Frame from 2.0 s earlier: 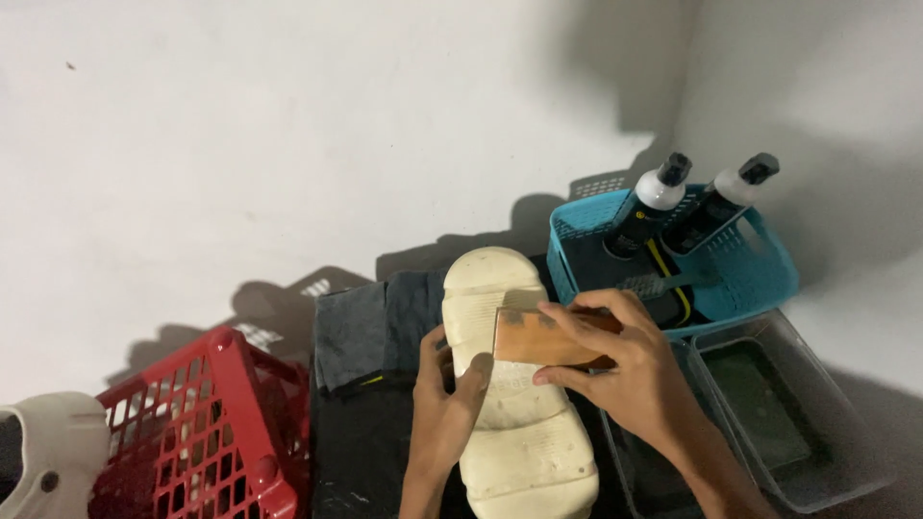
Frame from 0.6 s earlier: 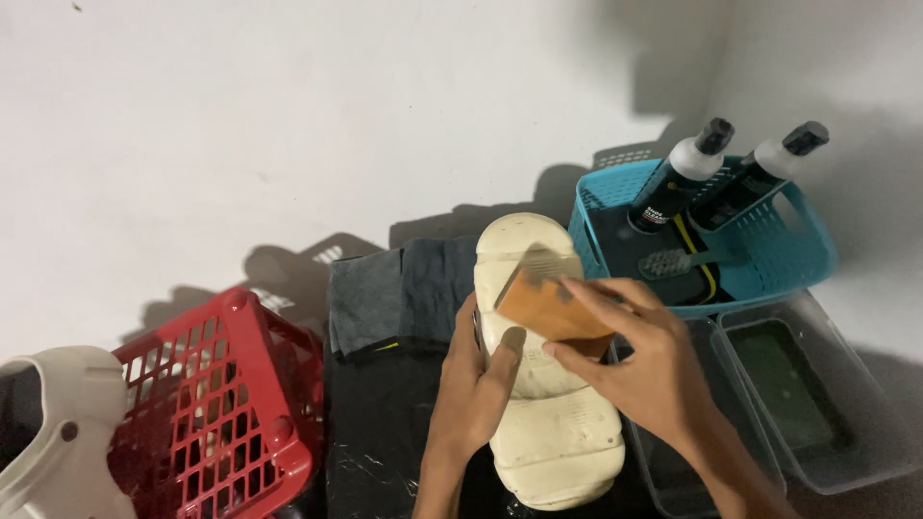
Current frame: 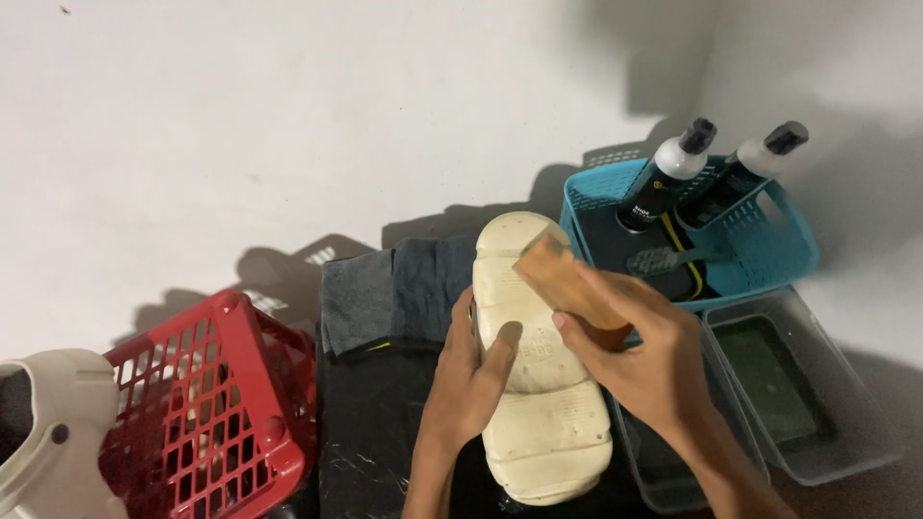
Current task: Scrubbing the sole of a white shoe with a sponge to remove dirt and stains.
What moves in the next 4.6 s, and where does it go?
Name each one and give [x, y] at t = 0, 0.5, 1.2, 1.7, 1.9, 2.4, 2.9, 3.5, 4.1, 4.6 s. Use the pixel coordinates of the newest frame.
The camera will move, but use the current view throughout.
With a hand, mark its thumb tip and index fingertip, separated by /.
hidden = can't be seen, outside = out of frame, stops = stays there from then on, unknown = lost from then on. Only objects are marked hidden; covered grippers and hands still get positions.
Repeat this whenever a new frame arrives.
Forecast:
orange-brown wooden scrub brush: [573, 291] [581, 290] [585, 305] stops
right hand: [560, 322]/[577, 261] [569, 326]/[591, 263] [561, 338]/[598, 259] [557, 335]/[592, 256] [558, 333]/[593, 251] [555, 330]/[592, 253] [559, 333]/[593, 260] stops

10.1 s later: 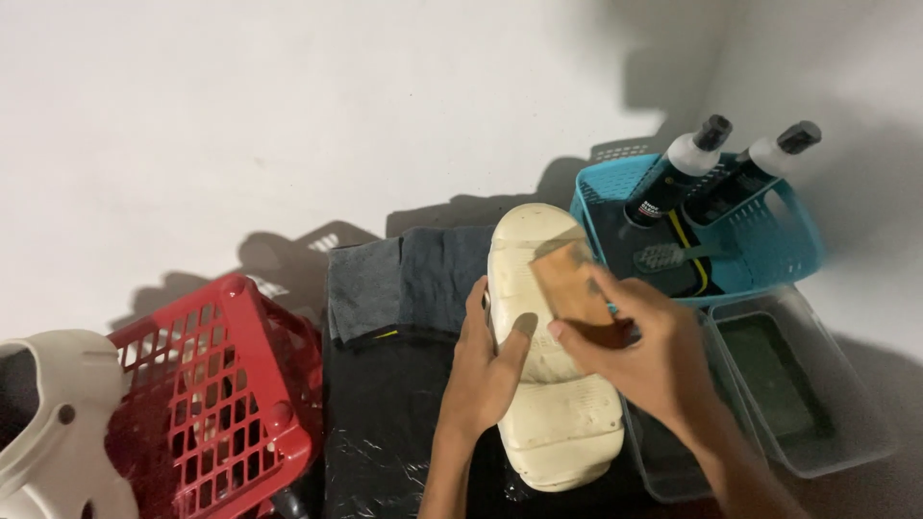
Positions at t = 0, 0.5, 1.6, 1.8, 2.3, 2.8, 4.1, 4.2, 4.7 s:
orange-brown wooden scrub brush: [580, 300] [575, 308] [593, 295] [601, 285] [597, 288] [611, 287] [583, 292] [574, 299] [592, 289]
left hand: [525, 314]/[484, 275] [527, 314]/[490, 271] [530, 310]/[493, 270] [534, 311]/[491, 272] [535, 311]/[501, 269] [537, 312]/[505, 268] [537, 305]/[503, 266] [533, 309]/[497, 268] [532, 313]/[497, 270]
right hand: [563, 335]/[586, 270] [557, 336]/[583, 268] [571, 320]/[586, 270] [579, 307]/[609, 255] [576, 315]/[592, 270] [592, 311]/[619, 259] [562, 329]/[592, 254] [553, 349]/[585, 257] [571, 333]/[599, 252]

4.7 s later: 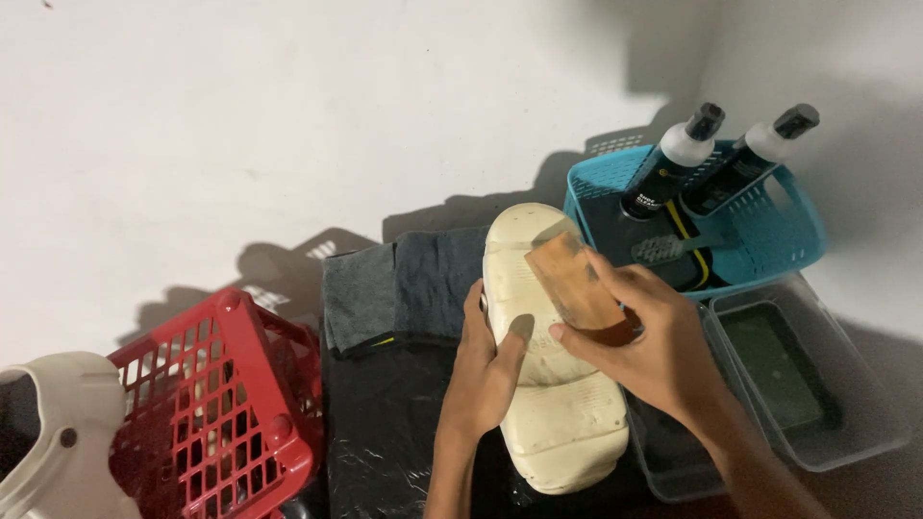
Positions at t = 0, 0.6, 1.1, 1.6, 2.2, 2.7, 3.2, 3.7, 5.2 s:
orange-brown wooden scrub brush: [583, 290] [604, 283] [604, 285] [593, 310] [599, 291] [609, 293] [599, 295] [585, 288] [588, 294]
right hand: [563, 336]/[589, 251] [592, 328]/[603, 251] [588, 327]/[602, 253] [593, 353]/[577, 277] [597, 323]/[592, 256] [609, 324]/[595, 263] [589, 339]/[591, 261] [571, 328]/[586, 246] [584, 342]/[593, 262]

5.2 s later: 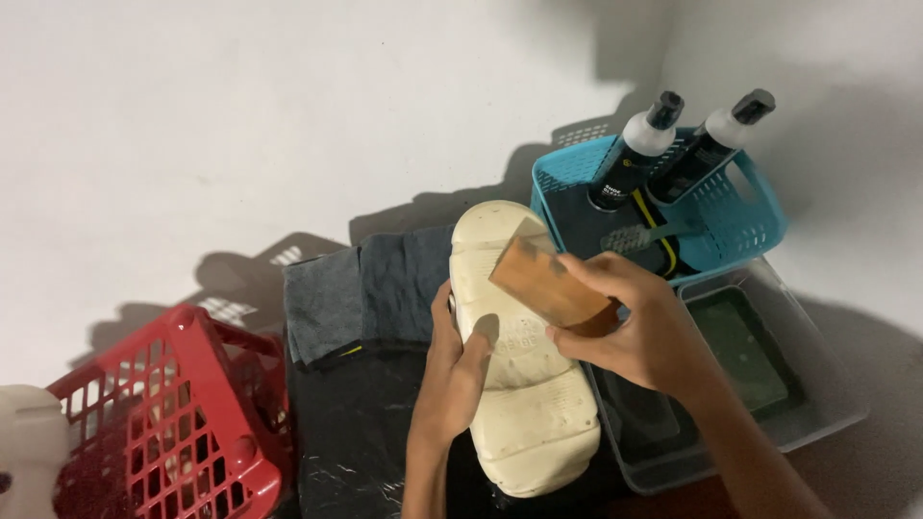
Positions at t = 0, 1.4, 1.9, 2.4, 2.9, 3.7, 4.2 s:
orange-brown wooden scrub brush: [554, 290] [563, 271] [541, 293] [545, 294] [549, 288] [561, 284] [566, 276]
left hand: [484, 319]/[457, 273] [479, 317]/[450, 277] [503, 340]/[460, 281] [505, 329]/[470, 255] [501, 321]/[465, 257] [496, 329]/[462, 258] [502, 339]/[463, 260]
right hand: [553, 340]/[558, 257] [550, 320]/[567, 272] [518, 351]/[537, 300] [524, 344]/[530, 298] [528, 344]/[545, 305] [544, 318]/[564, 252] [543, 312]/[569, 249]

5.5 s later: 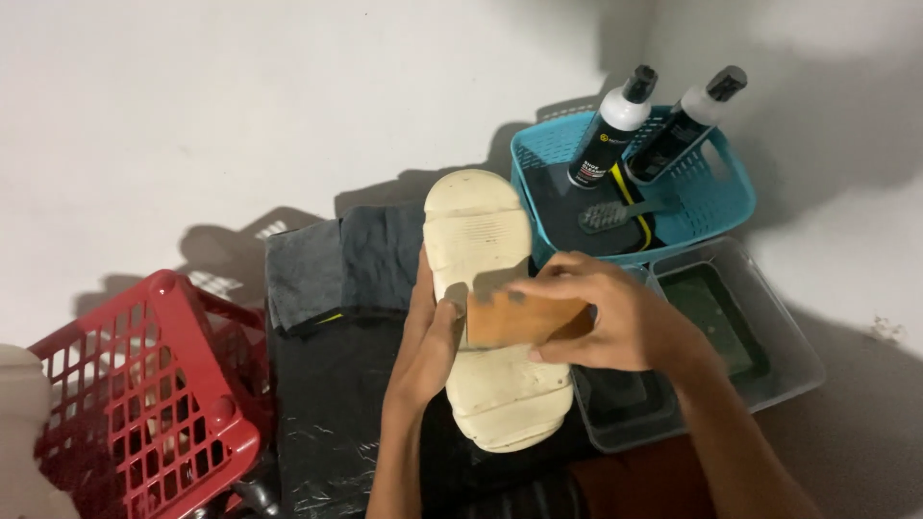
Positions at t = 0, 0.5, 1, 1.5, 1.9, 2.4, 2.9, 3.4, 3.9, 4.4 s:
orange-brown wooden scrub brush: [528, 317] [534, 344] [559, 330] [542, 310] [536, 298] [533, 311] [530, 325] [545, 336] [527, 331] [529, 343]
left hand: [457, 285]/[441, 215] [461, 286]/[441, 214] [475, 269]/[442, 207] [471, 277]/[445, 216] [468, 282]/[440, 223] [465, 294]/[436, 229] [466, 280]/[439, 218] [467, 286]/[439, 225] [463, 284]/[439, 221] [459, 294]/[430, 229]
right hand: [540, 364]/[512, 283] [556, 388]/[510, 311] [573, 375]/[539, 296] [544, 363]/[525, 285] [537, 340]/[524, 269] [540, 357]/[516, 285] [542, 368]/[513, 292] [560, 380]/[524, 309] [538, 383]/[504, 302] [546, 390]/[511, 318]

